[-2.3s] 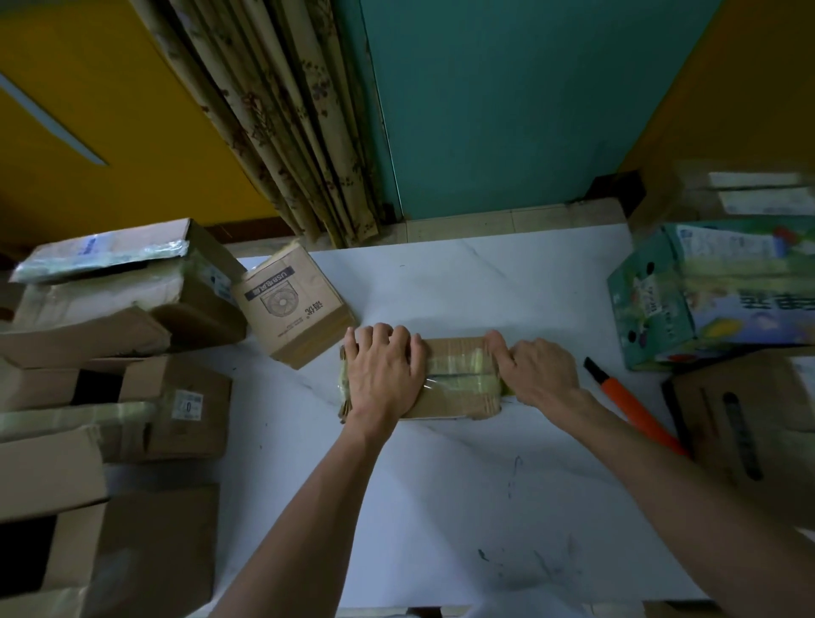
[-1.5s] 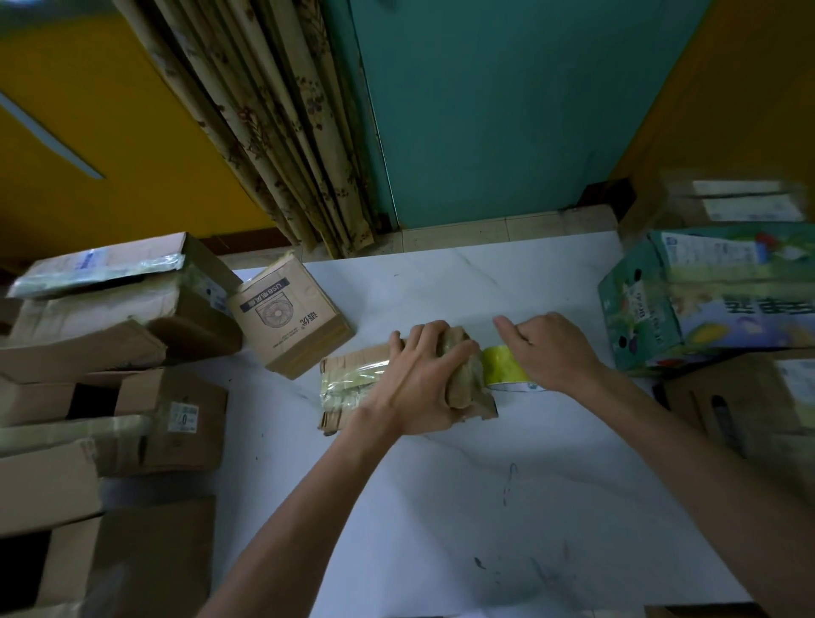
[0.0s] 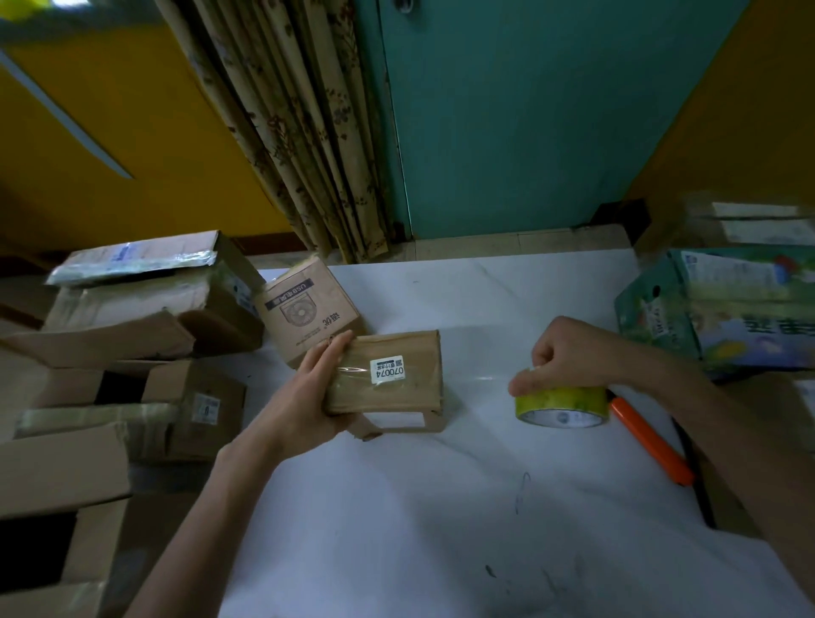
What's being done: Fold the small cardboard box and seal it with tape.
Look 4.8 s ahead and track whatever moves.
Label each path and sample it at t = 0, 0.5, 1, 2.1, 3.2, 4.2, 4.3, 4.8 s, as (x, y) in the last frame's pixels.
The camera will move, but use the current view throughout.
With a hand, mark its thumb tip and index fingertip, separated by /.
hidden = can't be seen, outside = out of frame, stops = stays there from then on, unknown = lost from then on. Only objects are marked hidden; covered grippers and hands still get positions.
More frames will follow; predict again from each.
small taped cardboard box: (386, 382) (388, 382) (391, 389) (425, 397) (400, 404) (429, 405) (427, 405) (425, 410)
yellowish tape roll: (560, 405) (542, 384) (532, 396) (502, 383) (458, 398) (520, 374) (516, 380) (521, 386)
left hand: (355, 421)/(353, 328) (486, 416)/(480, 327) (453, 414)/(463, 359) (431, 428)/(423, 388) (390, 454)/(377, 354) (474, 439)/(459, 361) (471, 438)/(456, 361) (498, 430)/(474, 342)
right hand: (505, 388)/(559, 379) (495, 369)/(532, 374) (489, 383)/(526, 386) (466, 343)/(518, 364) (417, 363)/(479, 377) (499, 333)/(534, 361) (500, 336)/(530, 369) (490, 351)/(509, 378)

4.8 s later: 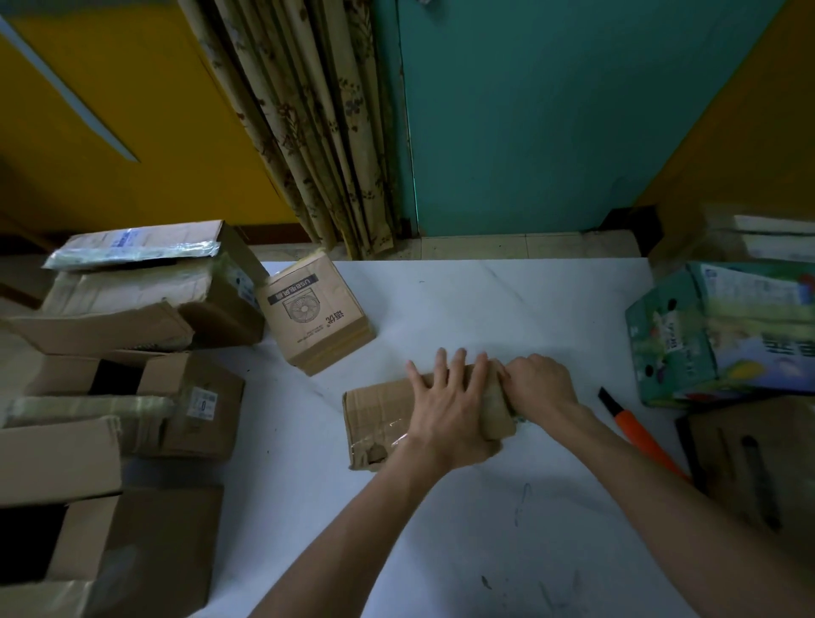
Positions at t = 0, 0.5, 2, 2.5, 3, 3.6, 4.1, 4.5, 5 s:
small taped cardboard box: (428, 417) (421, 420) (471, 407) (434, 407) (421, 407) (421, 410) (420, 408) (414, 405) (409, 400)
yellowish tape roll: (528, 401) (546, 412) (580, 427) (512, 447) (518, 434) (518, 439) (531, 445) (513, 451) (513, 451)
orange utility knife: (641, 436) (641, 436) (641, 436) (641, 436) (641, 436) (641, 436) (641, 436) (641, 436) (651, 454)
left hand: (502, 441)/(481, 349) (506, 439)/(498, 361) (463, 433)/(421, 344) (473, 461)/(444, 340) (497, 456)/(491, 356) (492, 458)/(487, 372) (488, 463)/(487, 375) stops
right hand: (497, 358)/(515, 387) (513, 341)/(542, 391) (529, 347)/(570, 392) (484, 356)/(513, 404) (491, 358)/(516, 406) (499, 360)/(521, 406) (519, 372)/(536, 416) (545, 385)/(544, 412) (625, 451)/(636, 450)

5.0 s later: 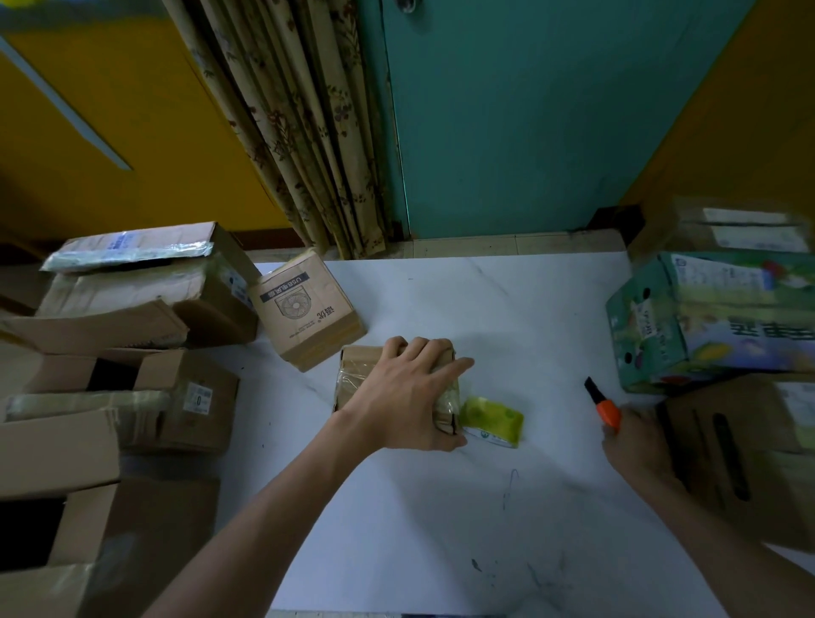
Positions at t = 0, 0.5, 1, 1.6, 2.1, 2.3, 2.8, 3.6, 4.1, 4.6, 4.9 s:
small taped cardboard box: (397, 389) (386, 394) (378, 389) (380, 387) (380, 387) (380, 387) (411, 394) (378, 385) stops
yellowish tape roll: (493, 422) (493, 422) (490, 443) (486, 451) (480, 454) (480, 450) (494, 460) (470, 457) (472, 464) (481, 481) (490, 491)
orange utility knife: (619, 426) (561, 419) (533, 450) (526, 461) (518, 450) (535, 441) (529, 433) (488, 451) (486, 474) (512, 481) (517, 483)
left hand: (467, 445)/(467, 357) (456, 453)/(451, 344) (447, 443)/(446, 342) (477, 481)/(466, 470) (485, 447)/(489, 452) (485, 447)/(490, 451) (493, 446)/(491, 444) (473, 444)/(455, 449) (448, 412)/(427, 370) (428, 417)/(419, 367) (428, 416)/(419, 367)
right hand: (608, 435)/(618, 434) (540, 428)/(524, 402) (494, 436)/(518, 441) (491, 450)/(522, 455) (490, 444)/(516, 453) (520, 427)/(517, 424) (498, 425)/(518, 432) (475, 428)/(468, 415) (477, 436)/(468, 420) (495, 447)/(494, 464) (505, 439)/(513, 472)

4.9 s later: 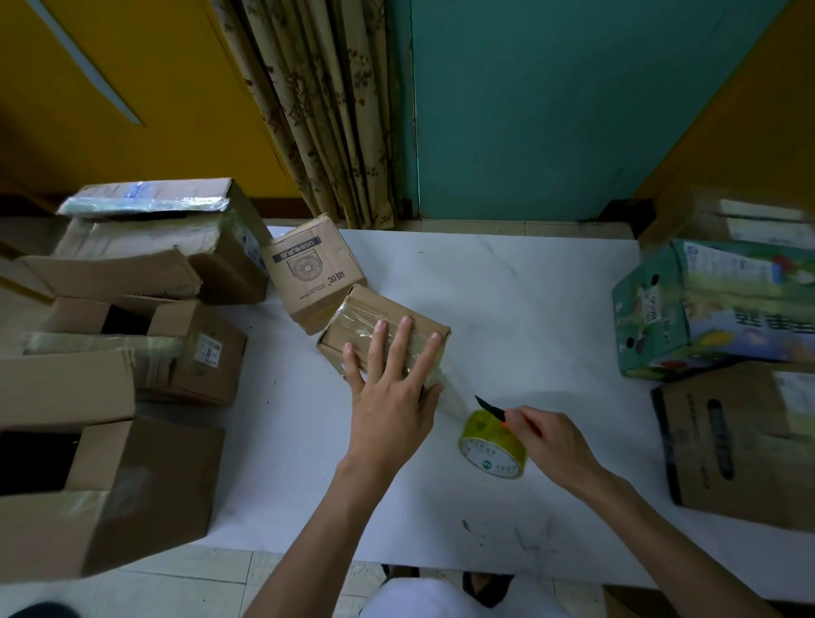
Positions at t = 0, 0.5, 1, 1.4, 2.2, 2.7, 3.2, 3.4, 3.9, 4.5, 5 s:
small taped cardboard box: (383, 344) (383, 343) (372, 342) (373, 341) (381, 346) (381, 346) (381, 346) (381, 346) (382, 349) (408, 380) (412, 395)
yellowish tape roll: (493, 445) (503, 453) (560, 455) (548, 403) (501, 450) (496, 459) (520, 431) (514, 430) (514, 429) (535, 428) (535, 428)
orange utility knife: (525, 427) (540, 436) (596, 433) (589, 418) (544, 459) (531, 473) (523, 460) (540, 429) (529, 417) (538, 431) (538, 431)
left hand: (433, 380)/(429, 332) (438, 381)/(430, 332) (412, 376)/(415, 324) (413, 381)/(417, 328) (514, 431)/(494, 398) (482, 450)/(485, 426) (361, 430)/(369, 411) (347, 339)/(331, 314) (439, 362)/(389, 280) (354, 358)/(352, 340) (380, 376)/(364, 381)
right hand: (506, 408)/(510, 440) (510, 426)/(519, 441) (558, 402)/(575, 433) (559, 384)/(567, 410) (512, 459)/(512, 443) (505, 479)/(503, 469) (510, 463)/(513, 445) (527, 439)/(536, 406) (521, 428)/(527, 403) (452, 367)/(454, 368) (444, 369)/(463, 380)

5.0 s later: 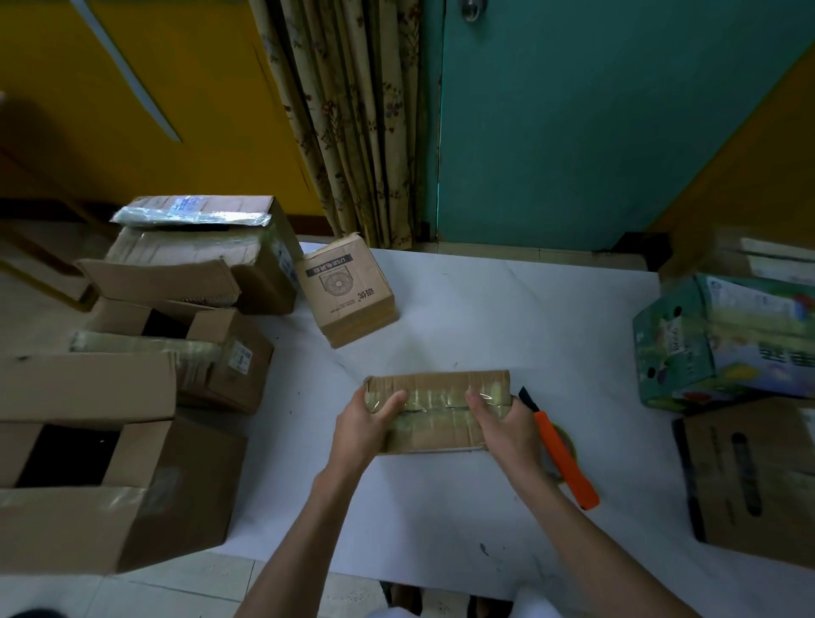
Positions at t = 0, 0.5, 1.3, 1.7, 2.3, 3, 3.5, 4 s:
left hand: (408, 391)/(389, 396) (439, 406)/(366, 370) (422, 409)/(366, 372) (466, 382)/(438, 345) (424, 400)/(361, 383) (395, 381)/(391, 411) (389, 382)/(397, 410) (424, 409)/(384, 394)
right hand: (470, 388)/(487, 400) (444, 403)/(510, 373) (449, 400)/(501, 375) (459, 396)/(497, 378) (451, 396)/(503, 374) (483, 383)/(496, 415) (503, 378)/(495, 418) (472, 397)/(484, 416)

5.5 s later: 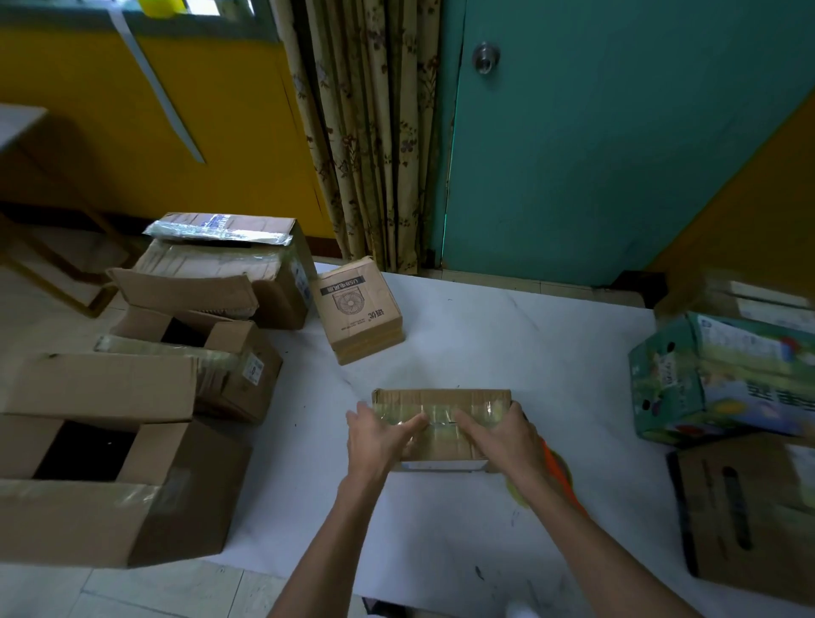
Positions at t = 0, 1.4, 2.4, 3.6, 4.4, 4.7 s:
small taped cardboard box: (442, 428) (447, 407) (441, 391) (447, 388) (444, 387) (436, 381)
left hand: (434, 411)/(381, 407) (413, 352)/(431, 376) (435, 352)/(424, 376) (415, 354)/(413, 377) (414, 353)/(415, 373) (386, 354)/(406, 377)
right hand: (458, 410)/(502, 411) (466, 376)/(481, 377) (457, 355)/(469, 371) (477, 369)/(477, 385) (451, 376)/(465, 384) (494, 372)/(469, 399)

